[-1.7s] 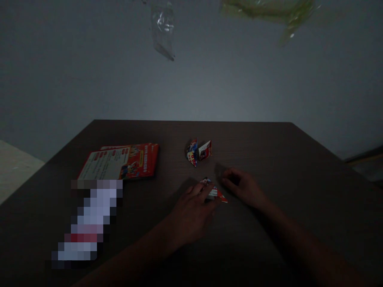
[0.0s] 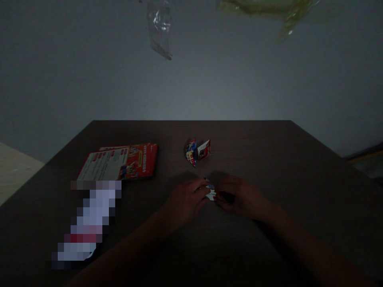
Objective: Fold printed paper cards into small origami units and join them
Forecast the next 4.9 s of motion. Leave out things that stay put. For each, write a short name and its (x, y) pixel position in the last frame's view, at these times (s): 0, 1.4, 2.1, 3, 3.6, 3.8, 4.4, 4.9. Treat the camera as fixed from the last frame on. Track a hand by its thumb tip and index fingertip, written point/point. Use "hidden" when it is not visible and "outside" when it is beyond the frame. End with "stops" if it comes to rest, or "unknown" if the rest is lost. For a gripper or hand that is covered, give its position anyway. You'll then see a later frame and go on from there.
folded red and white printed paper: (210, 191) (208, 186) (213, 190) (212, 195) (219, 199) (220, 199) (222, 199) (220, 196)
left hand: (207, 199)/(212, 193) (204, 193)/(205, 192) (212, 198)/(214, 196) (205, 178)/(209, 179) (208, 180)/(211, 184) (208, 181)/(212, 186) (209, 182)/(212, 186) (207, 180)/(208, 184)
right hand: (220, 201)/(217, 198) (216, 192)/(214, 188) (216, 190)/(217, 188) (218, 191)/(222, 192) (218, 187)/(225, 191) (218, 187)/(225, 190) (218, 186)/(225, 190) (217, 186)/(221, 186)

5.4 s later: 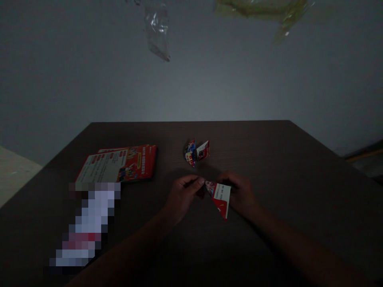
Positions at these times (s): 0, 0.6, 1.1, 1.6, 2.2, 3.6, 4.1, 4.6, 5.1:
folded red and white printed paper: (218, 195) (226, 199) (217, 188) (207, 177) (205, 177) (199, 183) (200, 185) (203, 189) (204, 191)
left hand: (204, 181)/(206, 184) (214, 192)/(218, 190) (205, 182)/(209, 181) (197, 173)/(200, 172) (201, 179)/(201, 175) (207, 183)/(203, 181) (207, 184)/(203, 182) (208, 185)/(201, 173) (210, 190)/(203, 173)
right hand: (216, 188)/(218, 186) (213, 196)/(218, 188) (224, 187)/(218, 175) (223, 190)/(219, 166) (221, 181)/(222, 171) (215, 188)/(214, 190) (215, 188)/(214, 192) (216, 188)/(220, 195) (214, 190)/(219, 197)

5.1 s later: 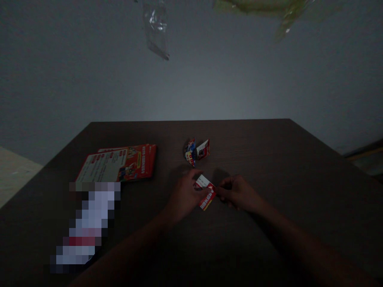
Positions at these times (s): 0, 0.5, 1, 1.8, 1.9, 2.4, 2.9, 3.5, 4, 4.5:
left hand: (210, 190)/(203, 173) (211, 187)/(204, 177) (211, 186)/(204, 176) (213, 188)/(209, 184) (213, 188)/(210, 184) (213, 188)/(213, 185) (212, 187)/(212, 183) (212, 189)/(213, 184) (212, 189)/(210, 184) (202, 187)/(200, 170)
right hand: (214, 189)/(219, 196) (214, 185)/(216, 191) (212, 186)/(214, 191) (213, 187)/(213, 191) (213, 186)/(214, 190) (215, 183)/(213, 186) (213, 185)/(211, 186) (212, 185)/(211, 187) (213, 184)/(213, 188) (216, 192)/(216, 191)

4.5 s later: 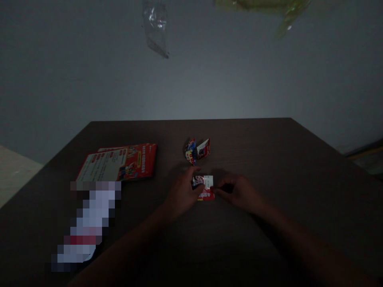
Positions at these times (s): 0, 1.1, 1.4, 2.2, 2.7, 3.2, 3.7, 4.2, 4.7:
left hand: (203, 186)/(201, 169) (206, 194)/(204, 188) (205, 194)/(197, 188) (202, 196)/(199, 196) (203, 196)/(197, 196) (203, 195)/(198, 194) (206, 193)/(197, 184) (207, 194)/(198, 183) (203, 200)/(204, 193)
right hand: (216, 191)/(216, 190) (213, 200)/(208, 192) (212, 207)/(204, 197) (207, 203)/(198, 184) (208, 202)/(198, 184) (206, 203)/(197, 184) (207, 201)/(202, 171) (206, 204)/(201, 174) (206, 204)/(201, 175)

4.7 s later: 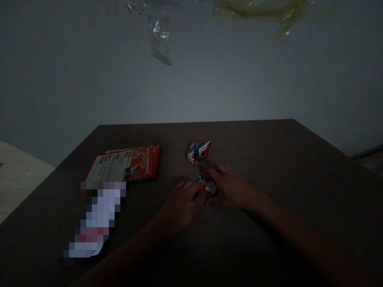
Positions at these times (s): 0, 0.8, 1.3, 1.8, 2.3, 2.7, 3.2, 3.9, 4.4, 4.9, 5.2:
left hand: (204, 200)/(206, 194) (204, 196)/(203, 180) (204, 197)/(201, 178) (199, 211)/(202, 193) (199, 211)/(194, 188) (201, 217)/(207, 196) (208, 219)/(204, 187) (205, 224)/(207, 199) (210, 223)/(202, 196) (211, 223)/(199, 188) (211, 214)/(201, 181)

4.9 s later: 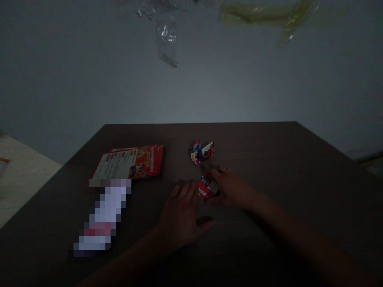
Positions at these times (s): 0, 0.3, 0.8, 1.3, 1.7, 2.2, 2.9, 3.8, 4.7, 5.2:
left hand: (213, 222)/(201, 188) (213, 214)/(204, 181) (206, 221)/(209, 197) (208, 220)/(201, 190) (211, 218)/(203, 183) (214, 216)/(205, 179) (209, 219)/(212, 200) (209, 219)/(215, 196) stops
right hand: (208, 204)/(205, 177) (209, 205)/(205, 177) (209, 203)/(205, 176) (209, 204)/(205, 176) (209, 205)/(205, 176) (209, 204)/(205, 177) (209, 204)/(204, 173) (218, 185)/(214, 178) (218, 182)/(215, 178) unknown

